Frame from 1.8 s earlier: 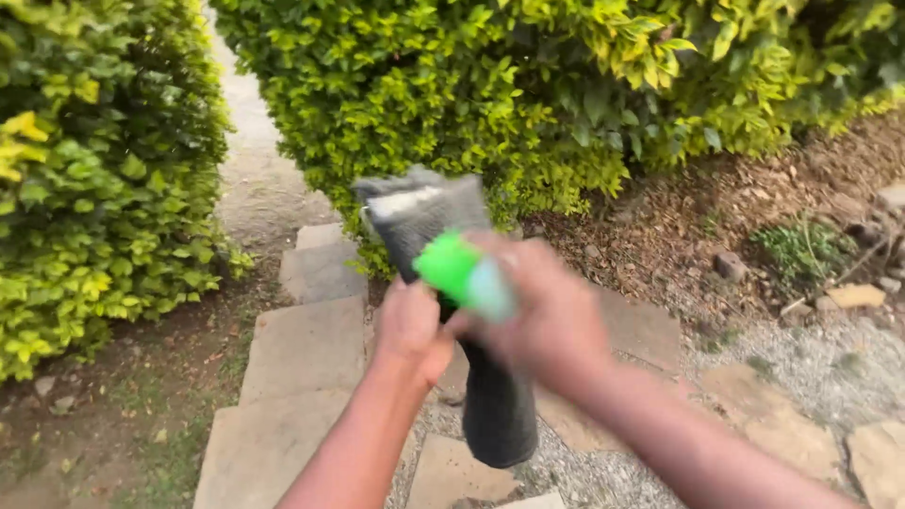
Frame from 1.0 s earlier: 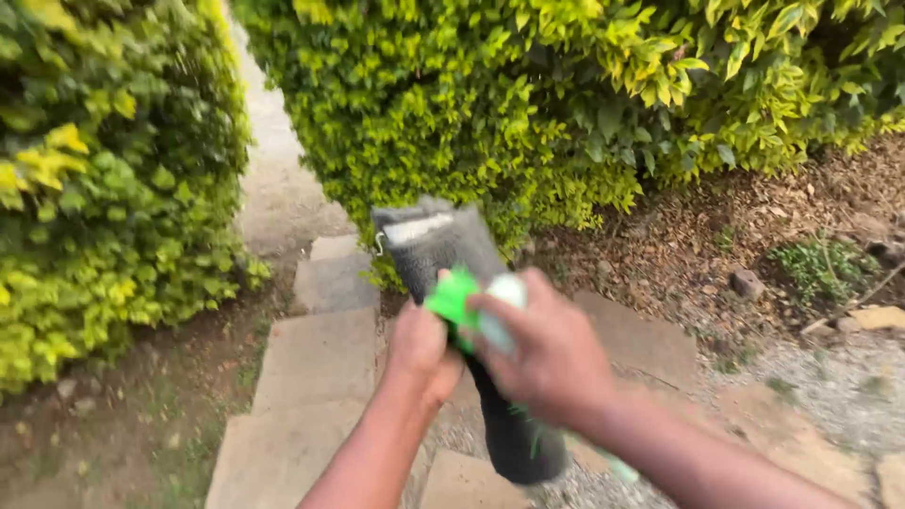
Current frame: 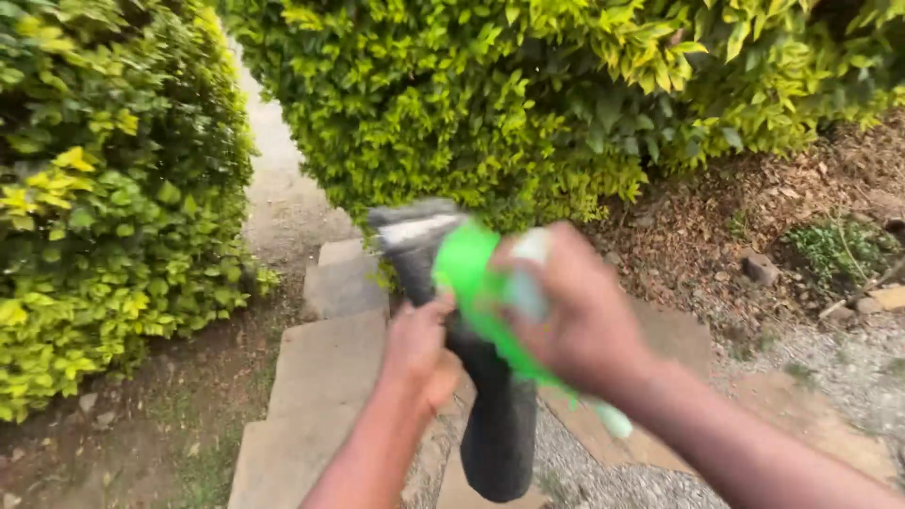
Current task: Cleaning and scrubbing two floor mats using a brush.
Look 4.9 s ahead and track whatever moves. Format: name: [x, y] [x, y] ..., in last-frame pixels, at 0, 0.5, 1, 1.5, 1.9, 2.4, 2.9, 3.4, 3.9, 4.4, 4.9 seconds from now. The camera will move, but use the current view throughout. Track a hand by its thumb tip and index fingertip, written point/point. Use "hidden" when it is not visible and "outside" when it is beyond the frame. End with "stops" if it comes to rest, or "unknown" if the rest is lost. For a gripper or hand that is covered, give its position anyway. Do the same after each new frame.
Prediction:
dark grey floor mat: [474, 346] [483, 349] [467, 299] [466, 301] [469, 314] [450, 286] [456, 256] [482, 251] [497, 287] [514, 308] [514, 262]
green-bristled hand brush: [509, 311] [487, 317] [545, 294] [505, 281] [533, 276] [450, 283] [466, 278] [481, 271] [663, 272] [547, 283] [537, 301]
left hand: [439, 269]/[456, 257] [451, 277]/[465, 270] [450, 263]/[463, 243] [444, 283]/[464, 270] [452, 292]/[456, 269] [441, 285]/[468, 275] [447, 272]/[476, 266] [472, 282]/[502, 274] [480, 290]/[475, 275] [524, 288]/[552, 284] [497, 284]/[530, 273]
right hand: [502, 310]/[499, 266] [477, 344]/[480, 312] [500, 268]/[582, 200] [492, 302]/[519, 202] [509, 304]/[566, 231] [460, 314]/[483, 255] [481, 305]/[481, 245] [505, 291]/[514, 238] [653, 295]/[694, 255] [548, 314]/[580, 257] [573, 323]/[568, 269]

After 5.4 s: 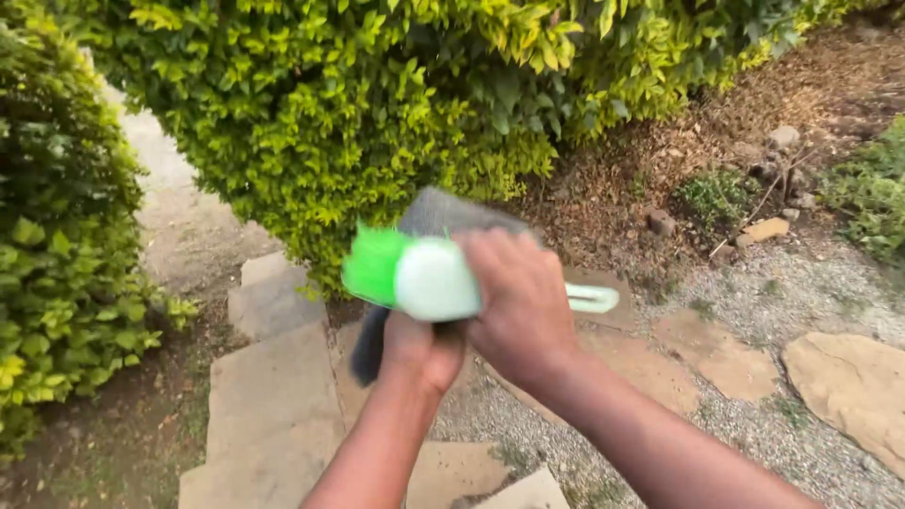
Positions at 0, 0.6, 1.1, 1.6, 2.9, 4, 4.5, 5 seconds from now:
dark grey floor mat: [441, 240] [448, 258] [452, 285] [444, 275] [407, 291] [402, 305] [394, 309] [391, 319]
green-bristled hand brush: [452, 280] [504, 292] [557, 272] [571, 308] [514, 290] [503, 301] [514, 317] [475, 320]
left hand: [430, 270]/[439, 251] [435, 275]/[450, 266] [445, 283]/[447, 270] [433, 287]/[440, 261] [439, 309]/[432, 281] [388, 305]/[388, 287] [356, 312]/[349, 304] [339, 322]/[343, 318]
right hand: [503, 283]/[486, 247] [531, 309]/[526, 280] [561, 302]/[586, 267] [583, 317]/[585, 280] [525, 309]/[543, 274] [499, 330]/[512, 271] [509, 324]/[489, 294] [479, 330]/[445, 301]

